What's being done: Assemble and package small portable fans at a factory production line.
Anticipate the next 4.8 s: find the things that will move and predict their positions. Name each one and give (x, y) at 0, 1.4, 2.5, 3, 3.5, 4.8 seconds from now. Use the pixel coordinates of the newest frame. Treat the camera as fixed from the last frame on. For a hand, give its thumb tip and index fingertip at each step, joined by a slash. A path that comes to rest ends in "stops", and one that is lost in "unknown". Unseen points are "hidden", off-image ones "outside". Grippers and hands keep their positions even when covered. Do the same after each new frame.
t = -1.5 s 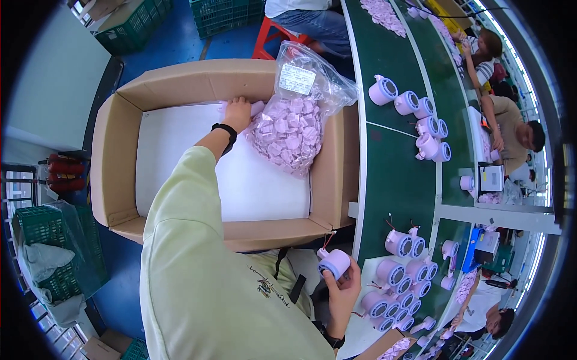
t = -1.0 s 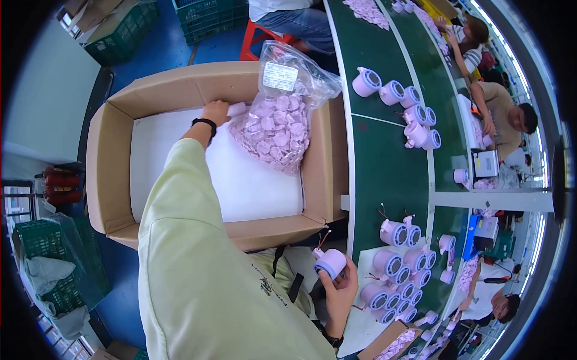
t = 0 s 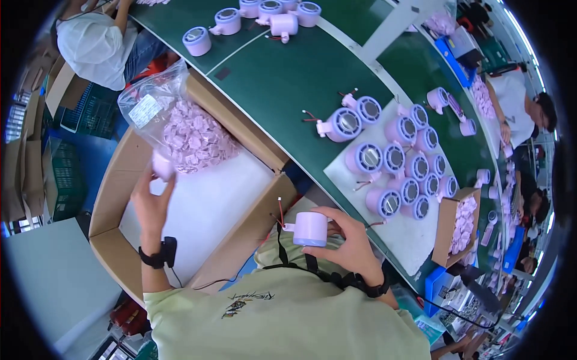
lilac fan head with wires: (310, 229) (439, 256) (441, 232) (448, 210) (436, 207) (436, 241)
pink fan handle shell: (162, 165) (394, 277) (419, 257) (423, 250) (411, 253) (423, 270)
small pink hinge cover: hidden hidden hidden (458, 239) (437, 235) (426, 259)
left hand: (168, 178)/(152, 167) (415, 258)/(411, 264) (431, 263)/(428, 255) (438, 229)/(440, 226) (415, 244)/(425, 233) (432, 262)/(438, 253)
right hand: (308, 253)/(315, 214) (435, 266)/(450, 247) (458, 243)/(465, 237) (454, 240)/(459, 237) (431, 251)/(441, 246) (422, 263)/(410, 256)

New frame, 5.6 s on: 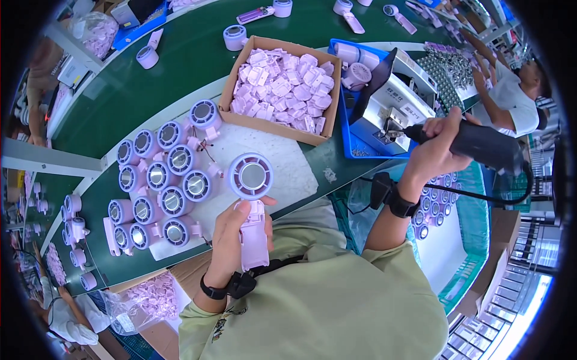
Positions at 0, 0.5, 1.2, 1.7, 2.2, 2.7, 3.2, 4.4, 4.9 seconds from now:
lilac fan head with wires: (251, 175) (277, 159) (281, 152) (283, 145) (197, 67) (131, 77) (144, 80) stops
pink fan handle shell: (253, 238) (281, 219) (294, 210) (303, 206) (206, 110) (164, 69) (211, 50) stops
black electric screwdriver: (471, 142) (460, 169) (390, 210) (394, 215) (448, 140) (417, 90) stops
lilac fan head with wires: (235, 37) (235, 37) (235, 37) (235, 37) (235, 37) (235, 37) (311, 23) (175, 75) (210, 191)
pink fan handle shell: (111, 236) (111, 236) (111, 236) (111, 236) (111, 236) (111, 236) (111, 236) (117, 283) (243, 228)
left hand: (239, 201)/(267, 203) (266, 187)/(290, 191) (276, 176)/(301, 183) (281, 174)/(302, 179) (200, 73)/(215, 86) (140, 66)/(156, 69) (110, 251)/(105, 242) (102, 276)/(105, 261) (247, 209)/(263, 206)
right hand: (454, 111)/(464, 114) (451, 143)/(458, 130) (382, 181)/(396, 161) (398, 189)/(413, 179) (433, 121)/(440, 94) (320, 141)/(338, 122) (293, 18)/(297, 4) (197, 86)/(201, 33) (231, 205)/(219, 156)

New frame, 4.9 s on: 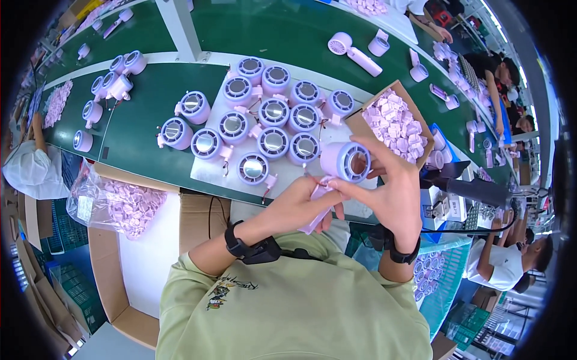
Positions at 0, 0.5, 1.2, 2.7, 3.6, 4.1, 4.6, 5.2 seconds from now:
black electric screwdriver: (476, 190) (476, 190) (476, 190) (476, 190) (476, 190) (476, 186) (482, 238) (466, 239)
lilac fan head with wires: (345, 162) (316, 143) (319, 141) (330, 164) (316, 146) (331, 131) (359, 154) (370, 170)
pink fan handle shell: (317, 207) (308, 201) (323, 195) (323, 214) (332, 204) (333, 202) (331, 212) (343, 219)
small pink hinge cover: hidden hidden (392, 132) (327, 207) (328, 182) (335, 172) (340, 189) hidden
left hand: (341, 194)/(346, 200) (284, 167)/(344, 167) (324, 188)/(343, 164) (342, 215)/(353, 178) (341, 169)/(355, 174) (338, 155)/(347, 166) (350, 175)/(352, 190) (370, 189)/(369, 204)
right hand: (340, 183)/(359, 144) (389, 119)/(395, 114) (383, 131)/(390, 125) (338, 219)/(346, 209) (338, 195)/(332, 197) (476, 171)/(474, 172) (487, 221)/(484, 222) (486, 241)/(482, 228)

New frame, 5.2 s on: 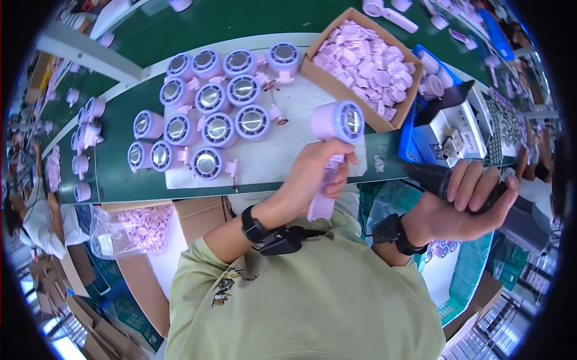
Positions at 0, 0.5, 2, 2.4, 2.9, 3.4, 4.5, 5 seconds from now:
black electric screwdriver: (482, 200) (451, 202) (502, 195) (496, 166) (480, 130) stops
lilac fan head with wires: (338, 122) (338, 122) outside outside stops
pink fan handle shell: (326, 187) (328, 190) (268, 17) (340, 7) stops
clear bag of pink parts: (133, 229) (133, 229) (133, 229) (133, 229) (133, 229) (137, 235) (184, 236) (265, 233)
left hand: (344, 145)/(351, 163) (348, 147)/(354, 165) (283, 6)/(276, 8) outside (117, 258)/(120, 249) (124, 243)/(121, 243) (188, 295)/(177, 267) (123, 239)/(132, 231)
right hand: (513, 196)/(506, 179) (496, 198)/(487, 172) (477, 175)/(468, 158) (475, 144)/(473, 133) (464, 129)/(485, 132) (305, 87)/(310, 69) (194, 234)/(174, 203) (287, 205)/(330, 135)

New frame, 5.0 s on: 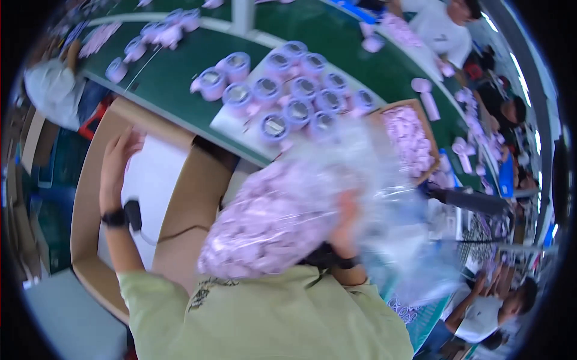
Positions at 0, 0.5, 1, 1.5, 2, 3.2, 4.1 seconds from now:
clear bag of pink parts: (293, 211) (410, 204) (409, 192) (399, 197) (396, 198) (409, 199) (404, 180)
pink fan handle shell: (119, 159) (119, 159) (121, 151) (152, 148) (154, 140) (214, 51) (214, 51)
white foam and cardboard divider sheet: (149, 189) (149, 189) (149, 189) (149, 189) (149, 189) (143, 191) (128, 209)
left hand: (126, 131)/(138, 134) (177, 160)/(182, 146) (150, 149)/(138, 142) (148, 153)/(149, 156) (155, 143)/(159, 149) (191, 166)/(186, 150) (156, 187)/(154, 169)
right hand: (384, 174)/(418, 154) (477, 239)/(492, 212) (456, 178)/(465, 162) (453, 180)/(461, 176) (451, 183)/(456, 189) (456, 191)/(464, 179) (449, 170)/(462, 152)

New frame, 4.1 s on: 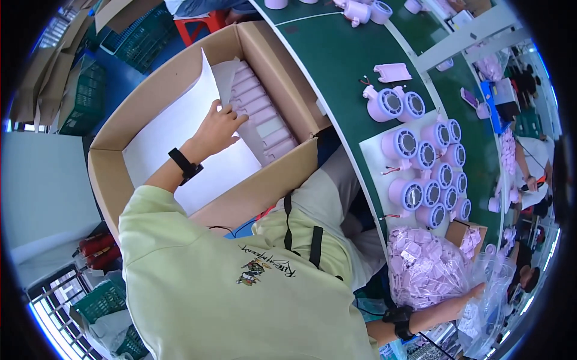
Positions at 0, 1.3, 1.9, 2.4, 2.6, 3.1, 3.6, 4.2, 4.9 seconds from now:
clear bag of pink parts: (437, 272) (417, 24) (364, 13) (353, 10) (345, 6) (377, 26) (349, 16) (356, 18) (357, 2)
white foam and cardboard divider sheet: (189, 139) (163, 144) (163, 140) (166, 136) (167, 134) (169, 133) (165, 134) (156, 152) (128, 136)
left hand: (235, 137)/(244, 118) (203, 153)/(201, 141) (181, 169)/(183, 158) (178, 167)/(181, 156) (178, 169)/(181, 156) (175, 167)/(180, 153) (171, 174)/(176, 155) (177, 166)/(180, 149) (244, 158)/(254, 130)
right hand: (473, 293)/(487, 286) (455, 3)/outside outside outside outside outside outside (372, 6)/(395, 4) (233, 91)/(232, 63)

